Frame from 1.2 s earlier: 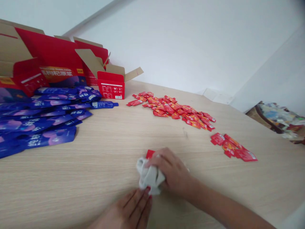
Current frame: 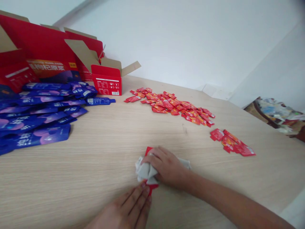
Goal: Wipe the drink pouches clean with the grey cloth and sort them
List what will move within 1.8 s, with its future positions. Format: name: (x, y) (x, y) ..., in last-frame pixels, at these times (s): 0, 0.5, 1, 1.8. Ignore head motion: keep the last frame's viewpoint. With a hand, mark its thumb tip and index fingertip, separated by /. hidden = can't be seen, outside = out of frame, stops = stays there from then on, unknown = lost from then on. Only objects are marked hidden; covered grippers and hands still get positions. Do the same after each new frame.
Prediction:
grey cloth: (148, 171) (144, 177) (142, 190) (148, 160)
right hand: (149, 168)/(144, 162) (145, 173)/(140, 167) (145, 178)/(139, 174) (150, 159)/(145, 152)

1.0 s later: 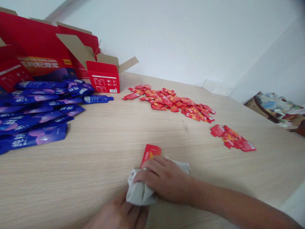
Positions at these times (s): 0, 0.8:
grey cloth: (142, 188) (148, 158)
right hand: (145, 176)/(139, 172) (150, 157)/(145, 150)

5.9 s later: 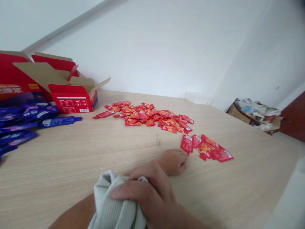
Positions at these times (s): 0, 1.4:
red drink pouch: (187, 144) (191, 138)
left hand: (195, 164)/(187, 154) (167, 135)/(167, 128)

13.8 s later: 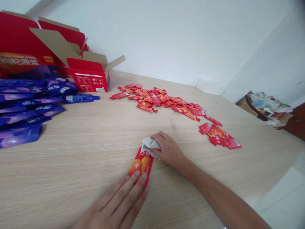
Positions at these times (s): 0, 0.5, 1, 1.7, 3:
grey cloth: (151, 146) (149, 153) (132, 181) (131, 183) (143, 164)
red drink pouch: (142, 165) (142, 172) (141, 178) (141, 179) (138, 180)
right hand: (151, 149)/(149, 140) (150, 155)/(148, 145) (134, 183)/(127, 176) (134, 184)/(127, 178) (147, 164)/(138, 158)

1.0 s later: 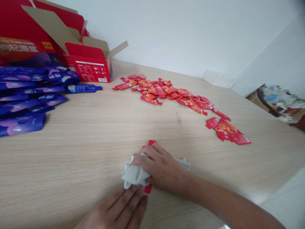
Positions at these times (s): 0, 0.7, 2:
grey cloth: (136, 173) (135, 175) (148, 157)
left hand: (137, 221)/(145, 203) (143, 226)/(147, 203) outside/(148, 201)
right hand: (138, 174)/(131, 168) (138, 176)/(131, 169) (151, 157)/(143, 150)

